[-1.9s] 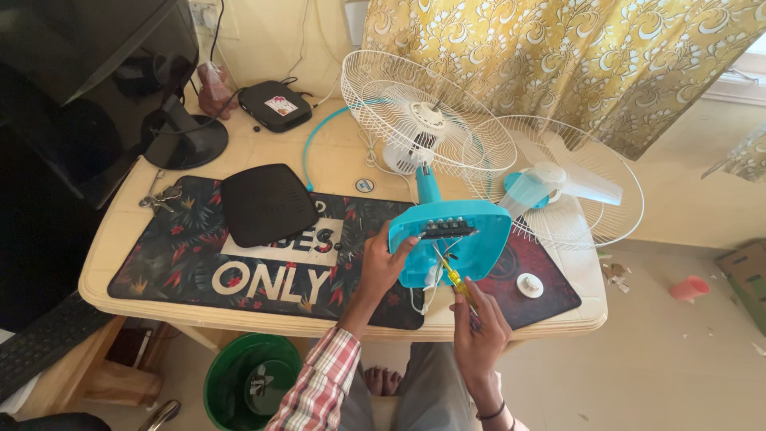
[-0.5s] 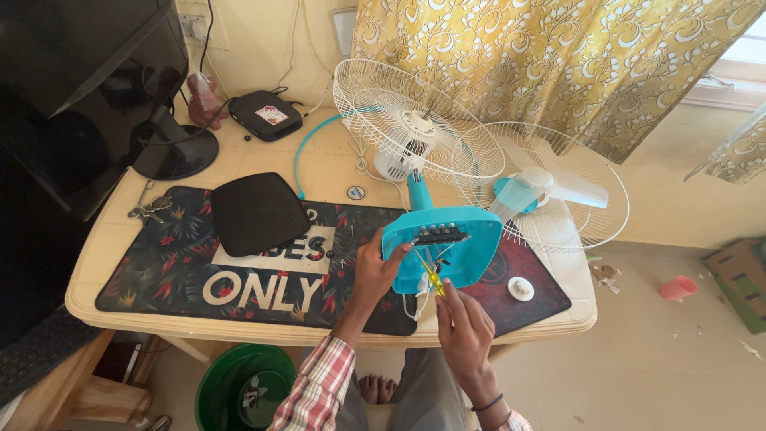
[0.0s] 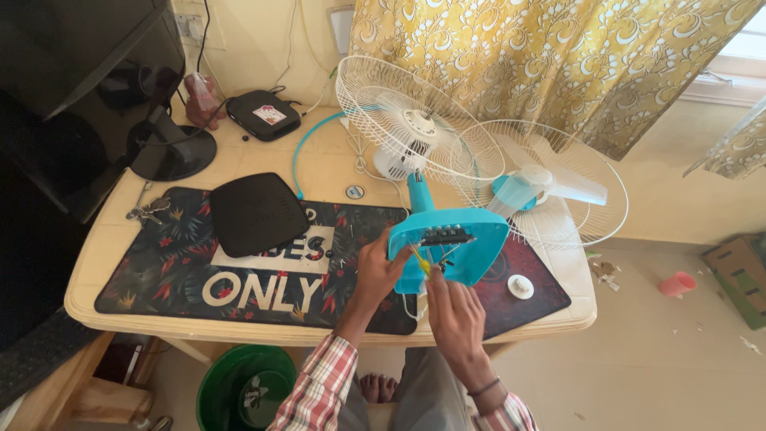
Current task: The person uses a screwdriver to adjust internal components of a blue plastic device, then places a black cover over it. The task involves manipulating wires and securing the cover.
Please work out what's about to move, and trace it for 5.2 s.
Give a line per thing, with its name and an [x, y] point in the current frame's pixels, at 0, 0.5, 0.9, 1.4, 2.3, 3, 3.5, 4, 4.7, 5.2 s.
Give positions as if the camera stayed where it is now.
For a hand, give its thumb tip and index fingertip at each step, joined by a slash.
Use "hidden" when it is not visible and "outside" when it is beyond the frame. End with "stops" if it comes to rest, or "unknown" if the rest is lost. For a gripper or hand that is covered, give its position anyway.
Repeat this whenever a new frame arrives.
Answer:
blue table fan: [442, 230] [442, 228] [441, 230] [437, 228] [424, 226] stops
yellow screwdriver: [426, 267] [455, 282] [470, 294] [516, 293] [491, 281] stops
left hand: [415, 245]/[408, 231] [415, 242]/[406, 232] [414, 244]/[405, 226] [410, 241]/[399, 230] [395, 239]/[385, 223] [394, 239]/[386, 224] [393, 240]/[387, 223] [393, 240]/[386, 223] [392, 239]/[384, 225] [393, 240]/[385, 230]
right hand: [428, 285]/[434, 265] [462, 294]/[466, 282] [481, 309]/[479, 297] [517, 309]/[522, 303] [442, 307]/[443, 303] [422, 301]/[422, 293] [444, 286]/[443, 284] [407, 247]/[409, 240] stops

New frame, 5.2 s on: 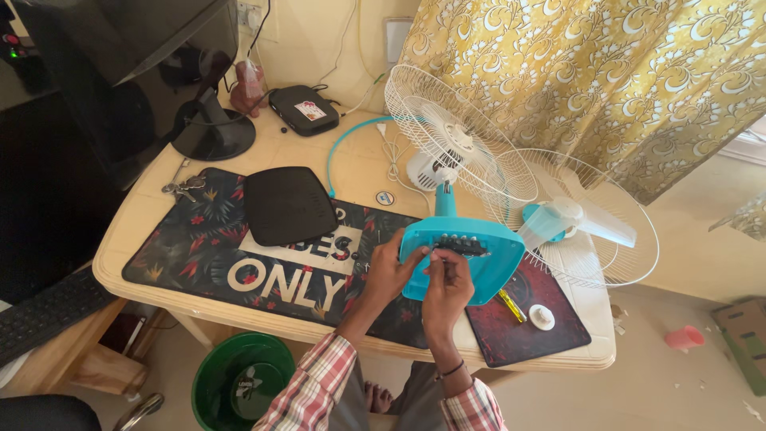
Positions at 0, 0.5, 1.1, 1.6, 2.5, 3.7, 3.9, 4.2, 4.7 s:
yellow screwdriver: [510, 304] [510, 304] [510, 304] [510, 304] [510, 304] [504, 300] [512, 296] [543, 289] [464, 300]
right hand: [435, 256]/[436, 254] [432, 252]/[432, 252] [432, 251]/[437, 256] [433, 253]/[438, 257] [435, 254]/[437, 255] [507, 305]/[510, 301] [514, 309]/[519, 309] [542, 302]/[552, 295] [466, 312]/[474, 296]

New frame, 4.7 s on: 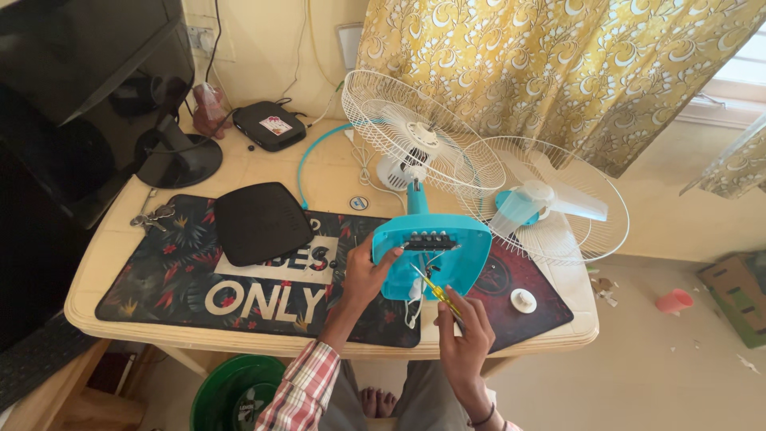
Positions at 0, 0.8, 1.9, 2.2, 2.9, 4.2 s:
yellow screwdriver: [439, 293] [425, 279] [418, 276] stops
right hand: [442, 305]/[448, 288] [429, 294]/[432, 278] [414, 291]/[421, 276] [420, 297]/[421, 273] [413, 286]/[424, 270] [417, 286]/[422, 272]

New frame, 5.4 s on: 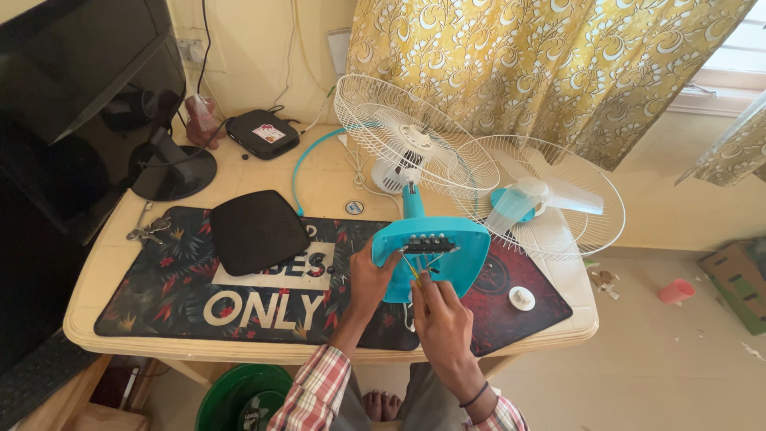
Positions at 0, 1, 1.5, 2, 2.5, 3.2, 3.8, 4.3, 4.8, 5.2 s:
yellow screwdriver: [415, 273] [415, 275] [419, 276] [419, 276] [417, 274] [420, 281] [420, 275] [438, 282] [423, 283] [423, 281]
right hand: [415, 287]/[421, 273] [410, 293]/[416, 279] [418, 285]/[424, 282] [417, 290]/[422, 283] [414, 287]/[422, 281] [420, 301]/[423, 287] [423, 283]/[431, 280] [445, 301]/[452, 285] [430, 305]/[432, 285] [431, 302]/[429, 282]

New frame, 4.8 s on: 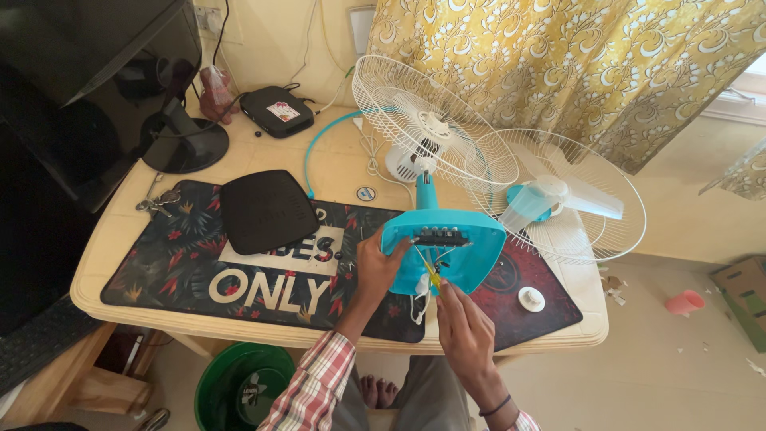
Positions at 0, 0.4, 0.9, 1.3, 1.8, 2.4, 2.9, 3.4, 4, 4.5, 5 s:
blue table fan: [439, 232] [441, 233] [441, 233] [442, 233] [444, 233] [442, 232] [444, 233] [443, 233] [443, 232] [444, 233] [420, 228]
yellow screwdriver: [434, 278] [435, 275] [434, 277] [431, 274] [430, 273] [433, 275] [439, 272] [436, 272] [429, 269] [434, 276] [513, 301]
left hand: [411, 238]/[405, 224] [411, 239]/[405, 225] [411, 239]/[407, 224] [412, 240]/[407, 227] [416, 240]/[407, 231] [412, 240]/[405, 226] [414, 239]/[406, 229] [414, 241]/[407, 231] [414, 240]/[405, 234] [413, 242]/[400, 238] [393, 242]/[385, 230]
right hand: [441, 300]/[445, 281] [442, 298]/[442, 278] [442, 299]/[440, 280] [446, 307]/[436, 279] [427, 297]/[435, 273] [433, 289]/[441, 275] [448, 291]/[448, 271] [445, 292]/[444, 271] [429, 291]/[436, 269] [434, 288]/[439, 272] [521, 318]/[522, 310]

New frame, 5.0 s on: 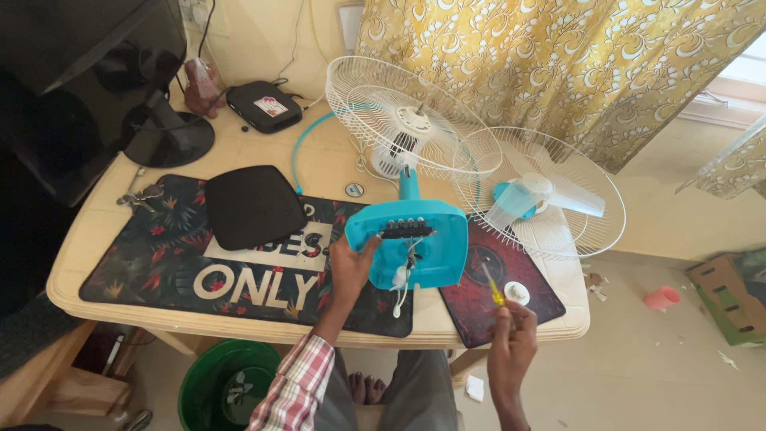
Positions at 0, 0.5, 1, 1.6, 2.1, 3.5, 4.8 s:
blue table fan: [406, 224] [406, 224] [409, 225] [409, 225] [413, 226] [418, 223] [424, 224]
yellow screwdriver: [497, 295] [486, 266] [471, 275] [478, 276] [478, 276] hidden hidden
white wired capacitor: [401, 277] [401, 277] [401, 277] [401, 277] [401, 277] [438, 269] [433, 247]
left hand: [378, 238]/[372, 226] [379, 239]/[371, 226] [382, 239]/[375, 230] [383, 238]/[375, 230] [385, 241]/[371, 223] [386, 253]/[374, 228] [414, 243]/[387, 230]
right hand: [504, 311]/[505, 303] [487, 276]/[495, 270] [473, 279]/[476, 269] [450, 292]/[451, 285] [397, 287]/[413, 270] [442, 278]/[446, 265] [443, 258]/[441, 241]

